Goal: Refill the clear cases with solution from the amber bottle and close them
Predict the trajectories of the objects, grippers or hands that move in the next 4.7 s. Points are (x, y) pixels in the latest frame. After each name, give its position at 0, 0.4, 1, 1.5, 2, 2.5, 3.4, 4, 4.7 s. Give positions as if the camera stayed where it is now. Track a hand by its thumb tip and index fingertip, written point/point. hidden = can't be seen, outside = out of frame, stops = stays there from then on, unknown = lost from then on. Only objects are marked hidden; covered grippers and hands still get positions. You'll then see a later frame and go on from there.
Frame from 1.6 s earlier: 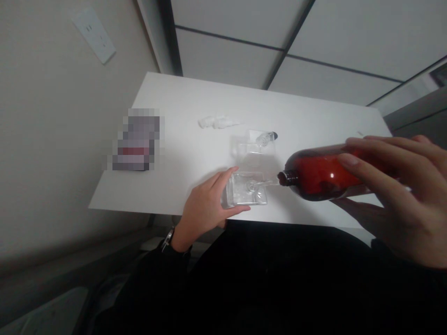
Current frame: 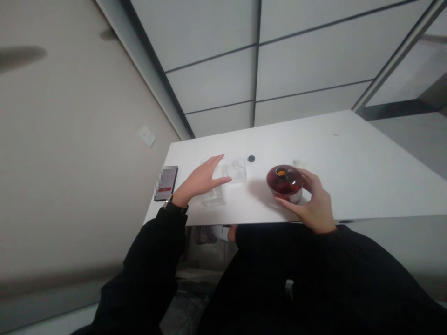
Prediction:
amber bottle: (285, 183) (291, 183) (265, 180) (259, 179) (260, 175) (261, 174) (259, 172) stops
clear square case: (235, 171) (235, 184) (241, 189) stops
left hand: (230, 180)/(224, 158) (234, 190)/(234, 171) (233, 202)/(226, 173) (233, 202)/(224, 174) (234, 202)/(223, 171) (234, 202)/(224, 171) stops
right hand: (275, 196)/(293, 169) (280, 197)/(299, 170) (269, 188)/(265, 164) (268, 183)/(253, 166) (268, 179)/(254, 166) (269, 178)/(256, 166) (270, 176)/(247, 162) (272, 175)/(244, 161) (272, 174)/(242, 162)

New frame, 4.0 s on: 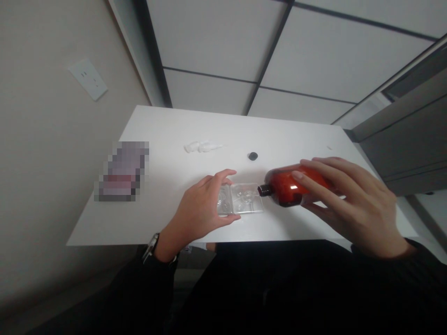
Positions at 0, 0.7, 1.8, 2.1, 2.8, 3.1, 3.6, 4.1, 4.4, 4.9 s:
amber bottle: (298, 185) (300, 185) (303, 183) (304, 182) (304, 180) (304, 180) (303, 180) (294, 189) (297, 195) (288, 195)
clear square case: (224, 199) (224, 199) (224, 199) (224, 199) (224, 199) (224, 199) (224, 199) (224, 199) (224, 199) (213, 210)
left hand: (234, 214)/(235, 175) (235, 215)/(235, 175) (235, 215)/(235, 175) (235, 216)/(235, 174) (236, 215)/(236, 186) (237, 215)/(237, 192) (236, 215)/(235, 181) (221, 224)/(198, 163) (211, 224)/(200, 180) (210, 219)/(204, 184)
right hand: (302, 190)/(297, 170) (305, 189)/(294, 172) (305, 189)/(297, 175) (306, 189)/(295, 177) (309, 186)/(293, 177) (311, 185)/(292, 177) (304, 187)/(289, 176) (288, 201)/(299, 170) (291, 212)/(306, 178) (293, 206)/(289, 180)

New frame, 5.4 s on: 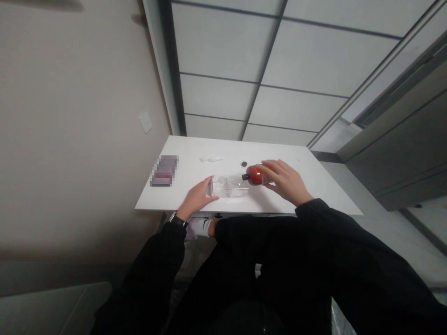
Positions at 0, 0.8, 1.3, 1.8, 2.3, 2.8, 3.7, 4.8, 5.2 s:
amber bottle: (258, 174) (258, 172) (257, 171) (256, 170) (253, 170) (252, 169) (260, 171) (252, 160) (252, 160)
clear square case: (220, 187) (220, 187) (220, 187) (220, 188) (220, 187) (218, 186) (226, 182) (216, 173) (216, 173)
clear square case: (238, 186) (238, 186) (238, 186) (238, 186) (238, 186) (238, 186) (240, 181) (234, 169) (234, 169)
black bottle cap: (244, 164) (244, 164) (244, 164) (244, 164) (244, 164) (244, 164) (244, 164) (254, 154) (258, 149)
white pump top: (205, 159) (205, 159) (205, 159) (205, 159) (205, 159) (205, 159) (205, 159) (201, 160) (196, 154)
left hand: (217, 197)/(214, 177) (217, 197)/(215, 177) (217, 198)/(215, 177) (217, 198)/(215, 177) (217, 197)/(215, 177) (217, 197)/(214, 177) (234, 191)/(236, 167) (206, 162)/(205, 154) (202, 153)/(200, 150)
right hand: (264, 179)/(256, 167) (264, 175)/(253, 165) (264, 172)/(252, 165) (264, 171)/(248, 165) (261, 168)/(244, 165) (258, 166)/(244, 165) (254, 180)/(261, 163) (247, 160)/(245, 159) (257, 150)/(259, 144)

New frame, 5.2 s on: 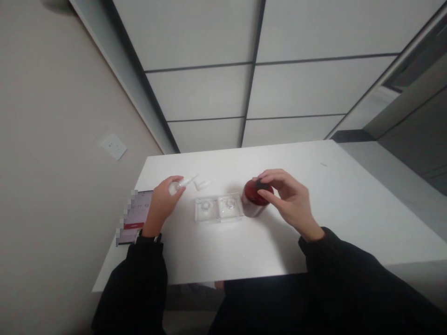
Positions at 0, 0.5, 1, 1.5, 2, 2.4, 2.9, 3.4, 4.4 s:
white pump top: (177, 186) (177, 198) (195, 198) (202, 205) (203, 205) (204, 205) (205, 204) stops
white pump top: (203, 184) (203, 184) (203, 184) (203, 184) (203, 184) (203, 184) (203, 184) (203, 184) (236, 189)
left hand: (183, 187)/(182, 180) (181, 202)/(190, 193) (198, 209)/(210, 188) (210, 212)/(199, 192) (209, 210)/(209, 197) (209, 211)/(208, 196) (207, 210)/(211, 200) (212, 213)/(206, 201) (211, 213)/(211, 200)
right hand: (260, 191)/(262, 183) (261, 191)/(256, 183) (258, 191)/(261, 183) (257, 191)/(257, 180) (257, 190)/(254, 183) (258, 189)/(255, 183) (256, 190)/(252, 185) (225, 165)/(219, 158) (223, 197)/(222, 196)

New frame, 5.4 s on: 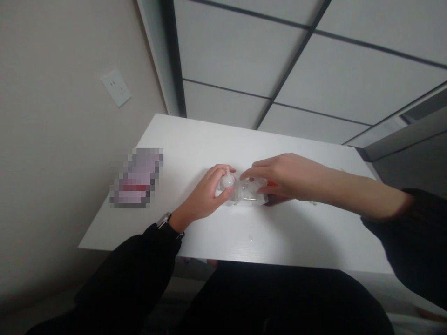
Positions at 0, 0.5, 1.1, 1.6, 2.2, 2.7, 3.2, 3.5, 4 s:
left hand: (235, 189)/(235, 179) (242, 202)/(243, 167) (242, 203)/(245, 166) (242, 203)/(244, 165) (241, 203)/(244, 166) (241, 203)/(244, 166) (241, 202)/(244, 167) (239, 185)/(240, 175) (233, 185)/(233, 175)
right hand: (267, 192)/(246, 184) (264, 191)/(258, 185) (264, 188)/(255, 187) (255, 192)/(256, 182) (259, 187)/(259, 183) (258, 188)/(257, 184) (258, 185)/(257, 187) (300, 189)/(296, 176) (310, 216)/(308, 213)

